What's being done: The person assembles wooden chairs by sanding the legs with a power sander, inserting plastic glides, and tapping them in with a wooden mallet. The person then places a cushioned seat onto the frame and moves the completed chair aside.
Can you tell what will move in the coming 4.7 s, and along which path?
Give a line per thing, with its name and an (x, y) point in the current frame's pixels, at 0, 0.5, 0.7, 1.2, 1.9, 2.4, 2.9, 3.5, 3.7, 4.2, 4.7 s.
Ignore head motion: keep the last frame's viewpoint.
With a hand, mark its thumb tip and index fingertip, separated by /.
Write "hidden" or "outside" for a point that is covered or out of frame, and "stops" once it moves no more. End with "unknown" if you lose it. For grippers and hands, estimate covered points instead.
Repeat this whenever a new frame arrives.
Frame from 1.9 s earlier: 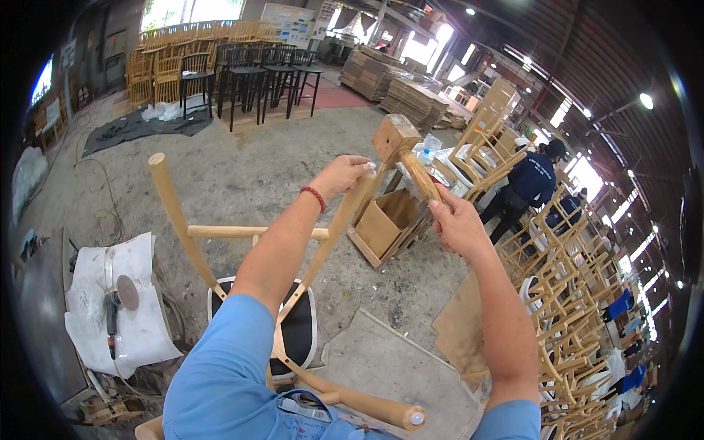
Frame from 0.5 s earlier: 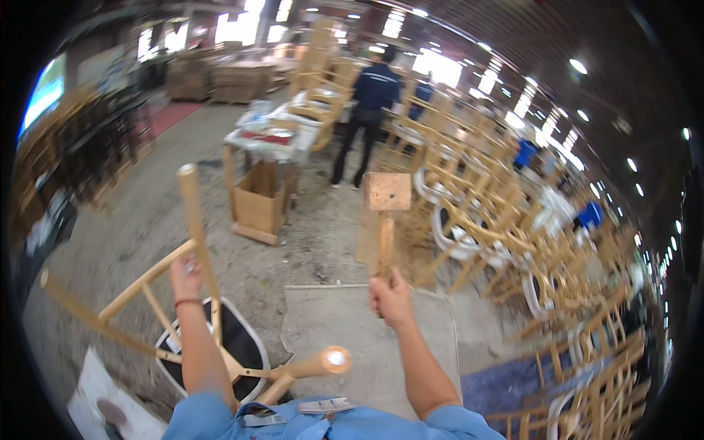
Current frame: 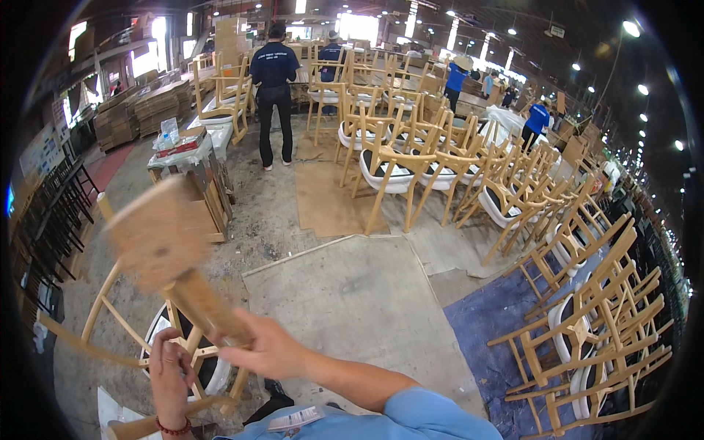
wooden mallet: (185, 280) hidden hidden (37, 260) (40, 292) hidden (63, 288) (251, 398) (259, 419) (239, 427) (180, 436)
wooden chair with white seat: (189, 346) (189, 346) (189, 346) (189, 346) (178, 352) (170, 355) (182, 353) stops
white plastic glide: hidden (80, 375) (62, 369) hidden (36, 309) stops
left hand: (165, 337)/(177, 334) (63, 326)/(84, 334) (53, 333)/(63, 333) unknown
right hand: (223, 350)/(215, 322) (80, 337)/(68, 310) (60, 336)/(55, 316) (57, 311)/(60, 301) (54, 315)/(55, 304) unknown

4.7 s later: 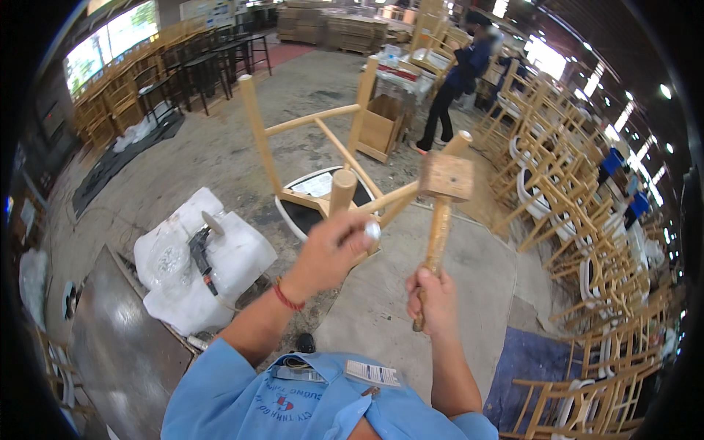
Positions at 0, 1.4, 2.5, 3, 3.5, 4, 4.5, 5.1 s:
wooden mallet: (442, 209) (531, 1) (301, 300) (179, 235) (191, 228) hidden hidden hidden
wooden chair with white seat: (324, 203) (320, 220) (329, 207) (329, 207) (329, 207) (327, 198) (361, 188) (461, 176)
white plastic glide: (373, 230) (337, 176) (342, 178) (342, 178) (342, 178) hidden hidden hidden
left hand: (369, 238)/(368, 222) (343, 183)/(349, 172) (174, 272)/(177, 270) (216, 319)/(223, 319) (319, 293)/(316, 293) (414, 193)/(400, 185) (409, 124)/(406, 121) (397, 99)/(399, 104)
right hand: (419, 270)/(417, 270) (572, 131)/(545, 124) (331, 321)/(326, 316) (190, 253)/(192, 257) (396, 296)/(396, 294) (451, 391)/(451, 390) (472, 274)/(466, 284) (533, 171)/(527, 169)

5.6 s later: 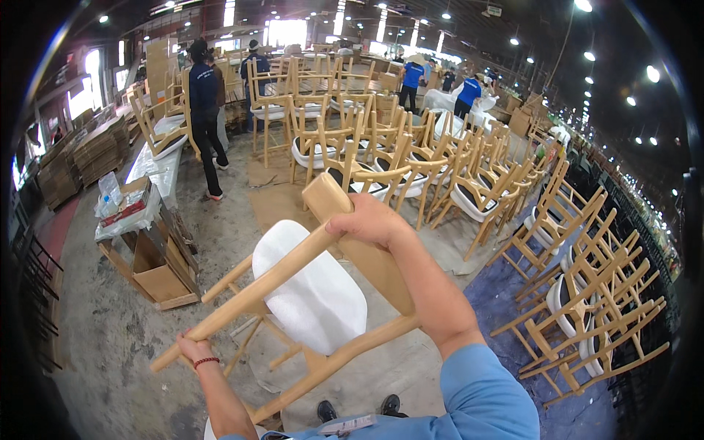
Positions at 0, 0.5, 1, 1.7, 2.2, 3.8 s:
wooden chair with white seat: (303, 291) (305, 266) (302, 324) (283, 315) (284, 286) hidden
left hand: (172, 329)/(181, 327) (226, 310)/(233, 309) (275, 361)/(291, 353) (255, 359)/(261, 361) (253, 322)/(257, 328) (583, 413)/(576, 429)
right hand: (331, 229)/(335, 217) (287, 251)/(293, 222) (293, 400)/(277, 386) (351, 320)/(370, 308) (372, 373)/(377, 359) outside

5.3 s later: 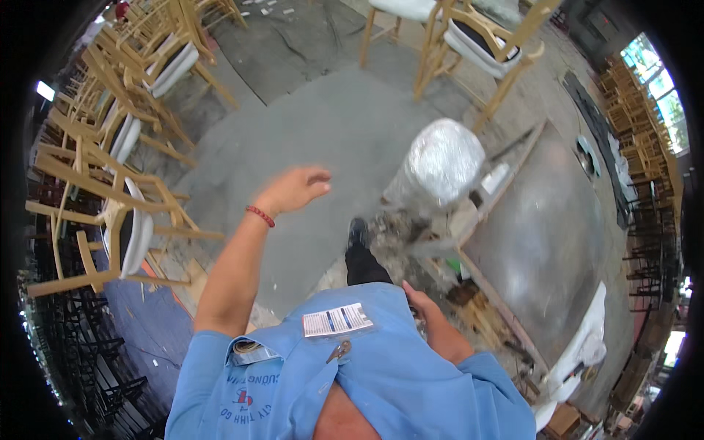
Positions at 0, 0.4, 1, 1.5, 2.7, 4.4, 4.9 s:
wooden chair with white seat: (405, 11) (405, 11) (405, 11) (403, 9) (330, 15) (514, 46) (611, 194)
left hand: (327, 203)/(329, 191) (266, 212)/(264, 218) (294, 38)/(293, 44) (312, 35)/(309, 42) outside unknown
right hand: (408, 296)/(407, 302) (370, 139)/(367, 147) (395, 55)/(399, 67) (437, 3)/(433, 9) (367, 17)/(380, 17) (365, 113)/(400, 207) (496, 288)/(512, 312)

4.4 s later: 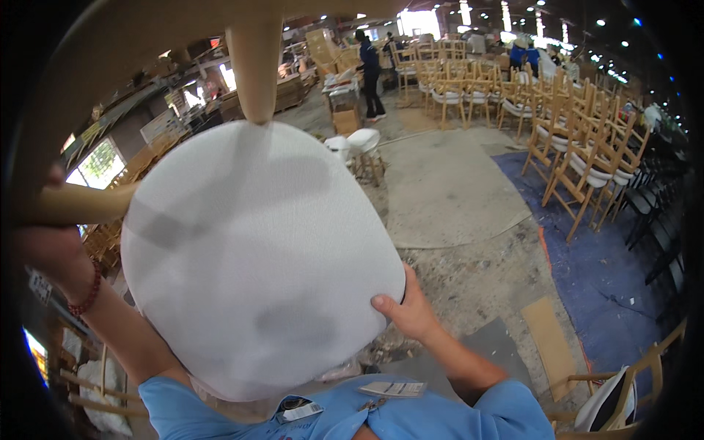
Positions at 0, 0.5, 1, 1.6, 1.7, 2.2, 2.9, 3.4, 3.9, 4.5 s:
wooden chair with white seat: (259, 258) (281, 178) (271, 142) (230, 173) (227, 160) (233, 151) (225, 153) (221, 154) (244, 216) (255, 217)
right hand: (375, 298)/(391, 262) (368, 215)/(366, 201) (322, 126)/(319, 120) (277, 126)/(276, 127) (272, 122)/(273, 124) (273, 124)/(272, 123) (274, 126)/(268, 125) (273, 126)/(267, 125) (336, 178)/(335, 184) (350, 177)/(349, 180)

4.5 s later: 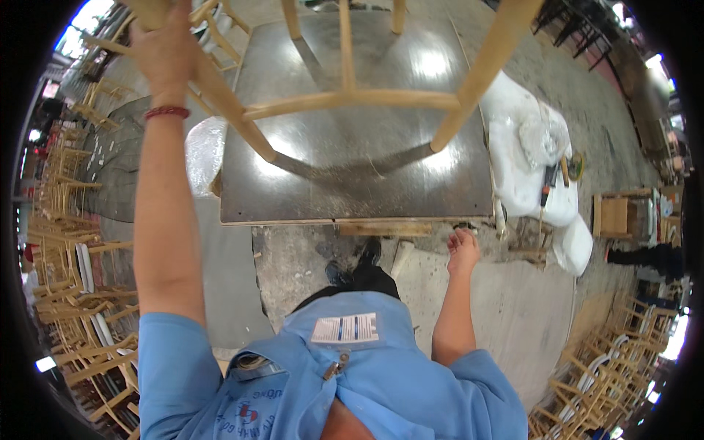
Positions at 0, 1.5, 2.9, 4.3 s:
wooden chair with white seat: (347, 44) outside outside outside
left hand: (180, 19)/(179, 2) outside outside (211, 1)/outside
right hand: (468, 225)/(467, 222) (437, 51)/(441, 49) (448, 64)/(451, 61) (475, 127)/(479, 116)

